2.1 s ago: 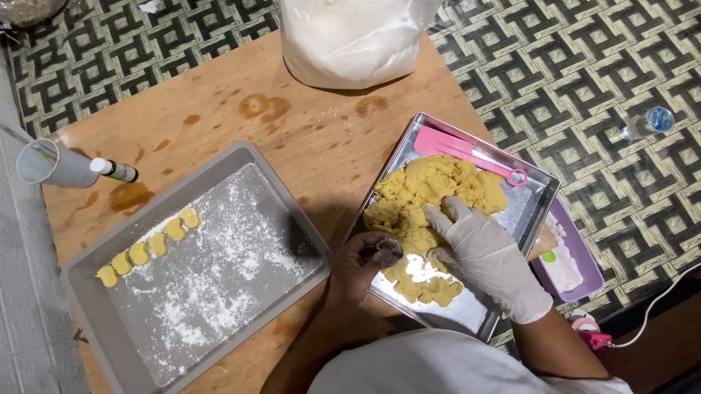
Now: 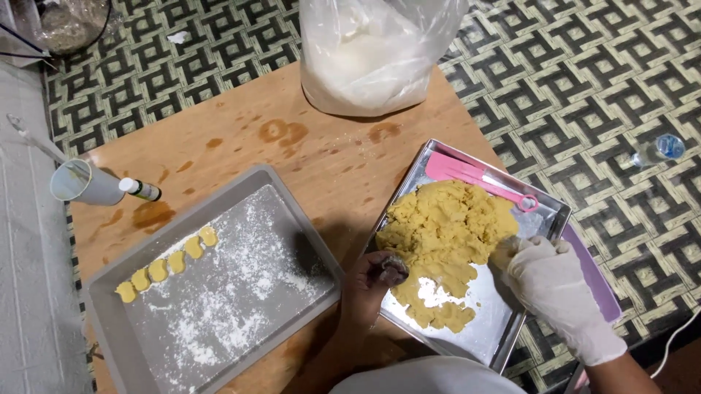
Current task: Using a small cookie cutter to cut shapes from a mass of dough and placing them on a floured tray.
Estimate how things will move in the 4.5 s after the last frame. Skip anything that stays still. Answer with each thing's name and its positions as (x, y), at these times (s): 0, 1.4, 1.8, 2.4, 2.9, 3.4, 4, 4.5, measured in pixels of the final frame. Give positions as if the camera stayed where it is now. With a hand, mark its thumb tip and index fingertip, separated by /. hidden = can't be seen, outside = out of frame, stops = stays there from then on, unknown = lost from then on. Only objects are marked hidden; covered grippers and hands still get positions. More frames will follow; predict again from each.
small metal cookie cutter: (393, 268) (393, 266) (392, 266) (392, 264) (392, 262) (393, 267) (392, 263) (392, 251)
left hand: (397, 272)/(391, 255) (394, 269)/(389, 255) (394, 269)/(389, 255) (393, 267)/(390, 253) (393, 266)/(389, 252) (395, 268)/(391, 254) (393, 265)/(388, 255) (388, 251)/(386, 244)
right hand: (527, 245)/(517, 246) (492, 258)/(504, 246) (497, 249)/(509, 245) (496, 239)/(520, 260) (509, 243)/(518, 260) (500, 236)/(517, 271) (445, 269)/(436, 238) (459, 268)/(452, 241)

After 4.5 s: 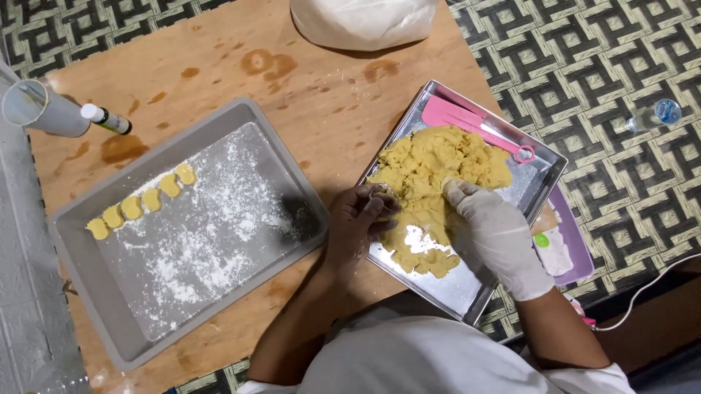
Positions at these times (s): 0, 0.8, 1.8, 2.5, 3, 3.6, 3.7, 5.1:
small metal cookie cutter: (383, 199) (399, 207) (405, 211) (407, 222) (408, 229) (410, 223) stops
left hand: (379, 198)/(377, 191) (407, 220)/(396, 192) (407, 223)/(404, 194) (411, 226)/(418, 216) (412, 232)/(424, 214) (416, 237)/(413, 208) (417, 237)/(415, 208) (412, 233)/(419, 214)
right hand: (449, 219)/(445, 192) (440, 217)/(438, 194) (440, 205)/(449, 179) (419, 205)/(424, 215) (409, 207)/(417, 236) (424, 219)/(427, 217) (426, 224)/(422, 215) (425, 224)/(414, 217)

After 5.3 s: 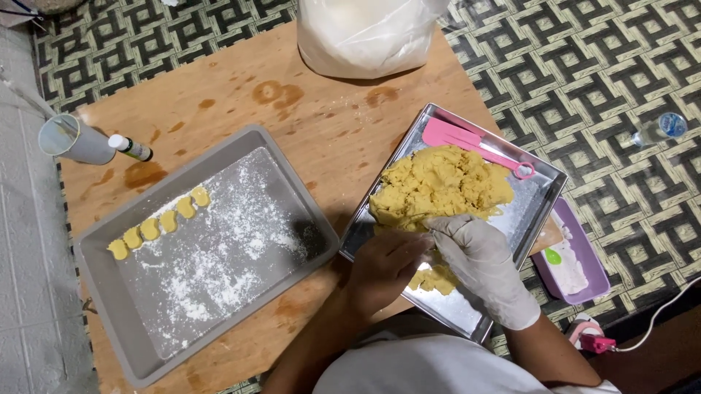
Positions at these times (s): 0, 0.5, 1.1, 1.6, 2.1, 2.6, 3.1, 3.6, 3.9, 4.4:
small metal cookie cutter: (407, 229) (379, 210) (374, 204) (387, 222) (377, 213) (375, 206) (379, 206) (383, 206) (378, 212) (377, 210)
left hand: (422, 251)/(432, 242) (396, 227)/(397, 221) (382, 219)/(375, 216) (396, 237)/(391, 242) (385, 232)/(379, 222) (386, 220)/(376, 213) (389, 220)/(379, 213) (391, 226)/(382, 217) (383, 226)/(375, 217) (385, 225)/(378, 215)
right hand: (431, 238)/(419, 236) (458, 215)/(451, 206) (453, 224)/(458, 199) (457, 222)/(459, 206) (403, 214)/(391, 184) (423, 272)/(406, 246) (428, 272)/(402, 242) (426, 276)/(411, 250) (383, 275)/(387, 202) (392, 280)/(380, 221)

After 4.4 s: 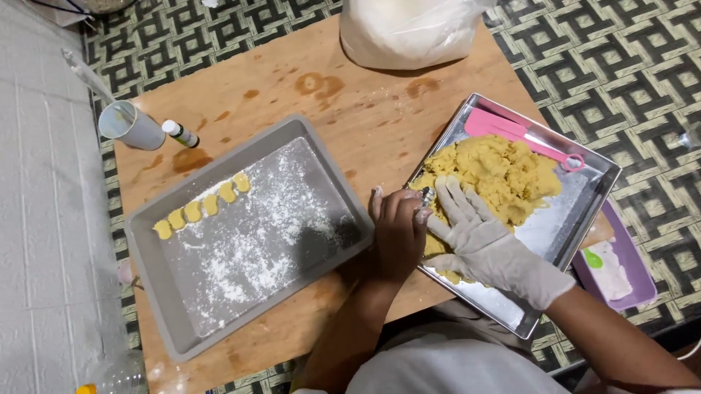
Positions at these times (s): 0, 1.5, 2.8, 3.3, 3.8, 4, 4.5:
pink silicone spatula: (520, 139) (520, 139) (520, 135) (549, 156) (501, 211) (507, 210) (494, 214)
left hand: (430, 214)/(421, 205) (426, 213)/(417, 209) (432, 214)/(417, 204) (424, 210)/(408, 200) (432, 207)/(415, 195) (433, 209)/(417, 195) (438, 215)/(425, 202)
right hand: (431, 273)/(421, 213) (466, 191)/(438, 161) (536, 160)/(525, 157) (578, 181)/(548, 163) (492, 209)/(492, 222) (498, 225)/(500, 231) (461, 230)/(466, 212)

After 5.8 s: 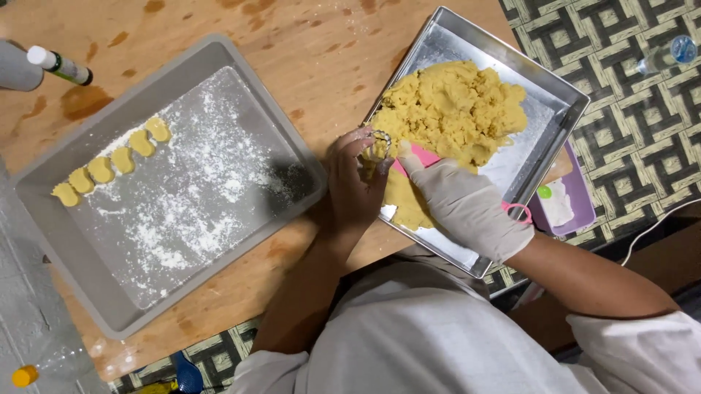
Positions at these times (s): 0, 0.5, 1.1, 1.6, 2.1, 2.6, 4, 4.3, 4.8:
pink silicone spatula: (451, 182) (452, 193) (470, 200) (481, 201) (465, 203) (473, 213) (532, 181) (528, 180) (525, 177)
left hand: (393, 160)/(373, 141) (388, 155)/(369, 137) (389, 156)/(360, 132) (397, 160)/(357, 124) (394, 161)/(353, 123) (396, 159)/(357, 125) (435, 231)/(426, 173) (438, 240)/(424, 176) (432, 234)/(427, 182)
right hand: (438, 192)/(405, 155) (432, 203)/(405, 159) (447, 208)/(421, 183) (464, 217)/(420, 182) (452, 205)/(410, 169) (443, 222)/(422, 193) (492, 195)/(487, 130) (526, 193)/(485, 135) (521, 192)/(479, 133)

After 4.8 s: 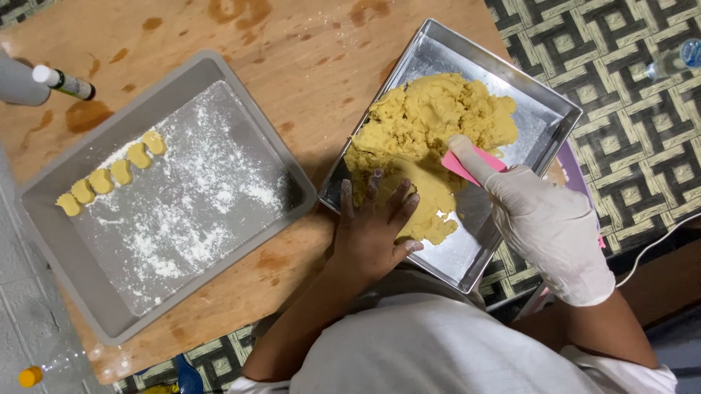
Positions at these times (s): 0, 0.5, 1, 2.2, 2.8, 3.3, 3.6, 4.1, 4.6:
pink silicone spatula: (507, 192) (491, 190) (484, 189) (494, 193) (486, 193) (493, 204) (489, 204) (519, 208) (513, 219)
left hand: (421, 245)/(416, 193) (421, 246)/(419, 197) (421, 247)/(417, 199) (417, 257)/(412, 200) (420, 259)/(416, 203) (415, 265)/(407, 208) (414, 261)/(405, 202) (412, 259)/(405, 207) (404, 251)/(404, 197)
right hand: (504, 207)/(461, 146) (493, 209)/(444, 151) (482, 204)/(437, 151) (494, 203)/(449, 154) (484, 211)/(439, 155) (488, 215)/(450, 163) (470, 216)/(446, 166) (501, 208)/(462, 163) (463, 210)/(461, 187)

